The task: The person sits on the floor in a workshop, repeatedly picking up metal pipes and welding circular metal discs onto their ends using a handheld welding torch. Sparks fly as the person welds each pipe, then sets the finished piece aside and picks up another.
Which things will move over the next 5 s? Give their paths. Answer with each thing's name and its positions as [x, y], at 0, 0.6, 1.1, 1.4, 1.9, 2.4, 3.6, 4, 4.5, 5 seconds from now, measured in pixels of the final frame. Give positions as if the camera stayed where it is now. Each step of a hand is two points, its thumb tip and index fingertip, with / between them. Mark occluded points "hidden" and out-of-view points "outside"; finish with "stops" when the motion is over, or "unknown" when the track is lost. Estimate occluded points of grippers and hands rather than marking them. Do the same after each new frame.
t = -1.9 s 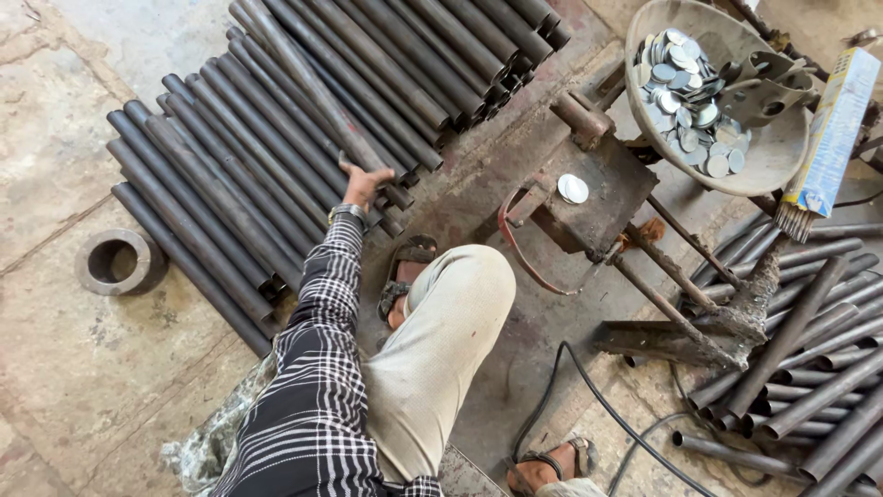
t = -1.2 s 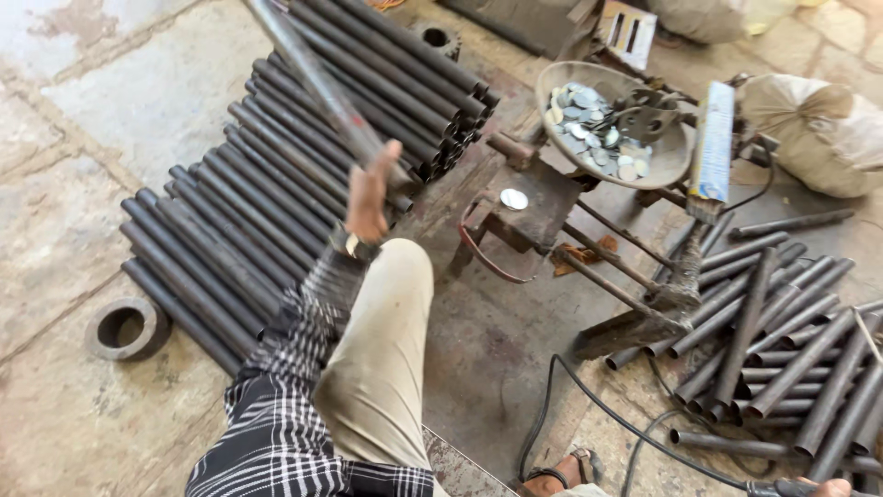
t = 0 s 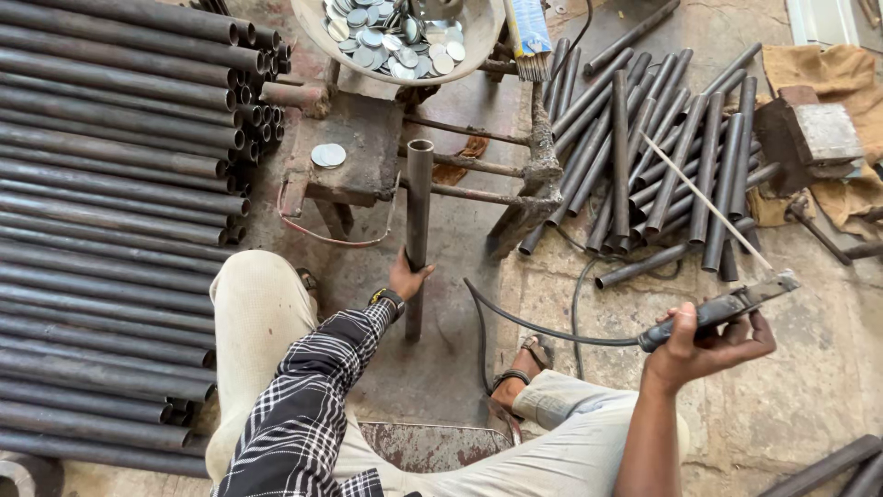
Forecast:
welding electrode holder with rod: [720, 309] [646, 280] [606, 264] [601, 265] [596, 268] [589, 269] [553, 263] [550, 266] stops
small round metal disc: [328, 155] [328, 155] [329, 155] [341, 134] [417, 150] [421, 150] hidden [421, 142] stops
small dark welding glass: hidden [443, 234] [428, 204] [419, 184] [402, 150] [397, 144] hidden [384, 112] [381, 110] hidden
left hand: [438, 263]/[404, 234] [446, 249]/[435, 234] [339, 165]/[334, 147] [361, 140]/[355, 126] [425, 158]/[420, 145] [418, 152]/[413, 145] [407, 136]/[407, 140] [396, 114]/[409, 142] [398, 114]/[409, 142] [389, 134]/[392, 106]
right hand: [691, 309]/[745, 315] [613, 285]/[675, 279] [579, 275]/[634, 258] [570, 275]/[629, 257] [566, 280]/[624, 262] [560, 281]/[617, 262] [525, 276]/[577, 247] [520, 281]/[578, 255] [512, 278]/[568, 250] [510, 278]/[565, 249]

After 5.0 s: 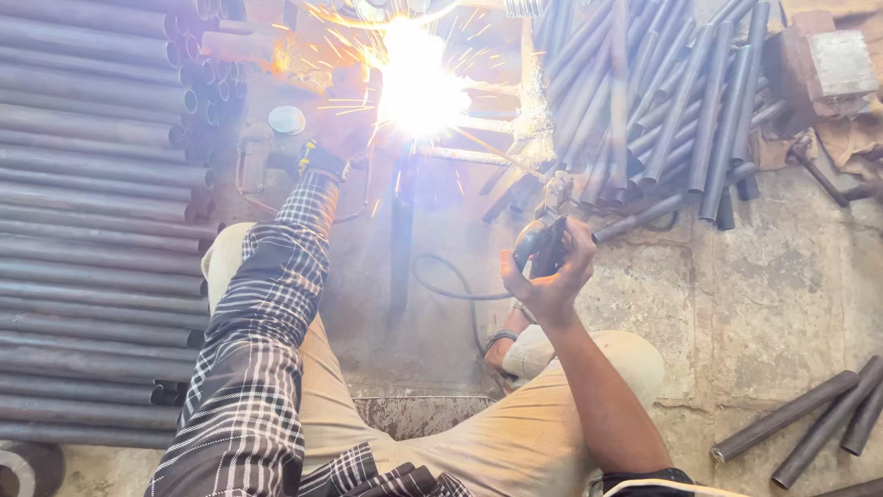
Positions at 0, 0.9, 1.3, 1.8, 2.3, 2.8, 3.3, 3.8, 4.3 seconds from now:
welding electrode holder with rod: [541, 237] [546, 237] [547, 241] [543, 240] [532, 234] [527, 232] [531, 233] [567, 229] [609, 226]
left hand: [373, 101]/[375, 69] [411, 226]/[378, 206] [417, 221]/[387, 198] [417, 213]/[405, 188] [414, 247]/[399, 231] [430, 291]/[420, 271] [425, 286]/[418, 270] [416, 276]/[407, 261] [414, 231]/[389, 215]
right hand: [505, 254]/[562, 223] [509, 250]/[572, 222] [515, 253]/[575, 226] [511, 253]/[570, 225] [501, 252]/[556, 221] [495, 252]/[550, 220] [497, 249]/[550, 216] [525, 245]/[592, 218] [571, 240]/[640, 218]

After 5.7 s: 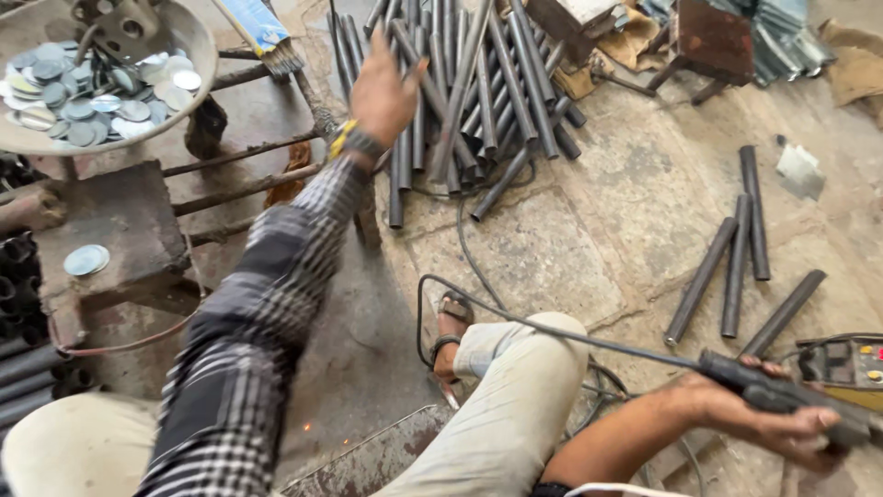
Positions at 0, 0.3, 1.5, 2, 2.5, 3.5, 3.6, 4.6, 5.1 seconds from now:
dark steel pipe: hidden hidden outside outside outside [134, 207] [232, 210] [221, 283] [221, 283]
welding electrode holder with rod: [786, 396] [763, 345] hidden hidden hidden [519, 219] [517, 220] [450, 218] [425, 226]
left hand: [418, 66]/[364, 26] [273, 197]/[256, 170] [66, 411]/[52, 425] outside/[32, 329] outside [240, 240]/[220, 217] [294, 244]/[260, 221] [312, 299]/[282, 289] [92, 264]/[59, 251]
right hand: [823, 410]/[852, 434] [796, 346]/[821, 366] unknown

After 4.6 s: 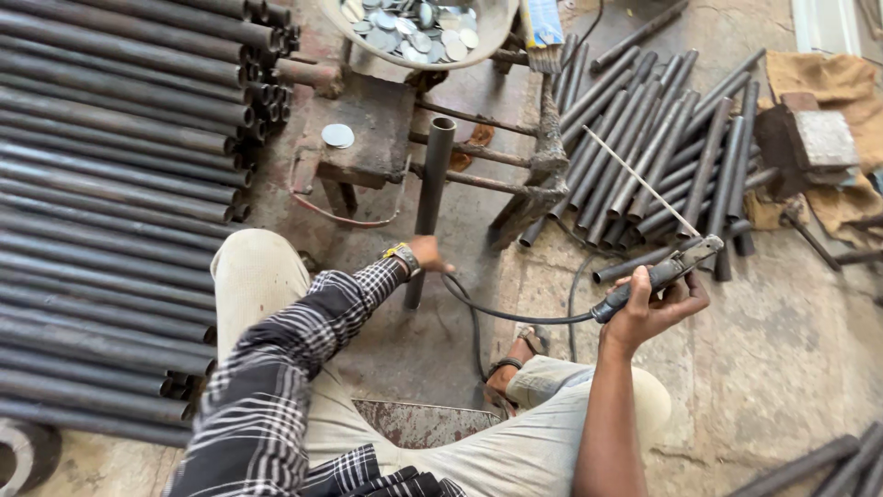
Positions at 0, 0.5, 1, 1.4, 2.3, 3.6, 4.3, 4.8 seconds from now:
welding electrode holder with rod: [658, 277] [627, 271] [618, 267] [615, 270] [591, 266] [561, 256] stops
small round metal disc: [337, 135] [342, 137] [337, 130] [425, 118] [441, 124] [444, 123] [444, 123] hidden
small dark welding glass: hidden hidden hidden [400, 122] [419, 122] [411, 97] [410, 94] hidden
left hand: [452, 265]/[430, 242] [348, 144]/[335, 123] [344, 134]/[334, 122] [421, 125]/[416, 114] [441, 132]/[432, 118] [435, 115]/[432, 118] stops
right hand: [644, 272]/[685, 273] [610, 267]/[651, 265] [601, 265]/[644, 262] [596, 270]/[639, 264] [563, 272]/[610, 259] [530, 267]/[581, 249] stops

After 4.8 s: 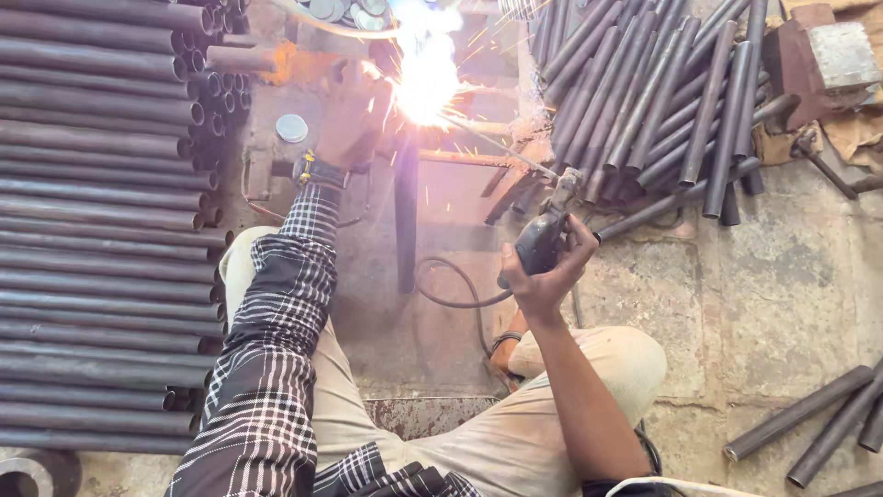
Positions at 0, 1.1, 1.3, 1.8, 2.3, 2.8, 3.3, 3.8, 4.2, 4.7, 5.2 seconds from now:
dark steel pipe: [406, 197] [406, 197] [406, 197] [403, 198] [403, 202] [399, 210] stops
welding electrode holder with rod: [542, 232] [542, 232] [546, 232] [566, 232] [562, 234] [542, 240] [525, 245] [523, 242] [523, 240] [526, 241] [564, 240]
small dark welding glass: hidden hidden hidden hidden hidden hidden [413, 195] [274, 115] [277, 111] [282, 108] [346, 139]
left hand: [391, 96]/[392, 92] [305, 60]/[318, 43] [346, 92]/[352, 84] [416, 232]/[383, 212] [421, 210]/[387, 188] [416, 205]/[393, 185] [421, 199]/[408, 193] [289, 86]/[291, 103] [294, 84]/[296, 100] [299, 85]/[296, 89] [372, 140]/[366, 138]
right hand: [514, 247]/[568, 222] [506, 248]/[565, 217] [513, 245]/[573, 220] [533, 243]/[595, 223] [531, 245]/[591, 226] [511, 255]/[566, 229] [490, 261]/[547, 237] [489, 259]/[545, 231] [489, 257]/[544, 229] [490, 256]/[548, 226] [527, 250]/[592, 228]

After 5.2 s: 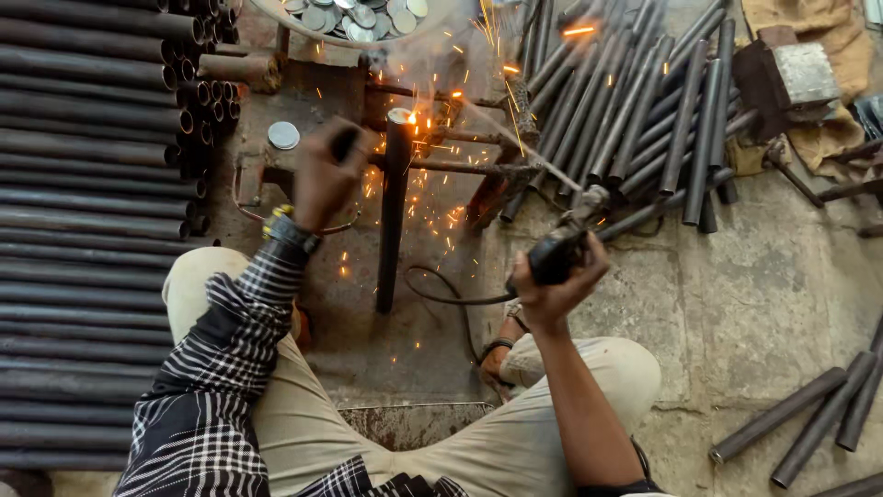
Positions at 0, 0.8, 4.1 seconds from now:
welding electrode holder with rod: [559, 246] [784, 338] hidden
small dark welding glass: [342, 142] [391, 222] hidden
left hand: [368, 144]/[362, 141] [408, 231]/[393, 206] outside/[6, 259]
right hand: [522, 256]/[586, 234] [769, 315]/[818, 349] unknown

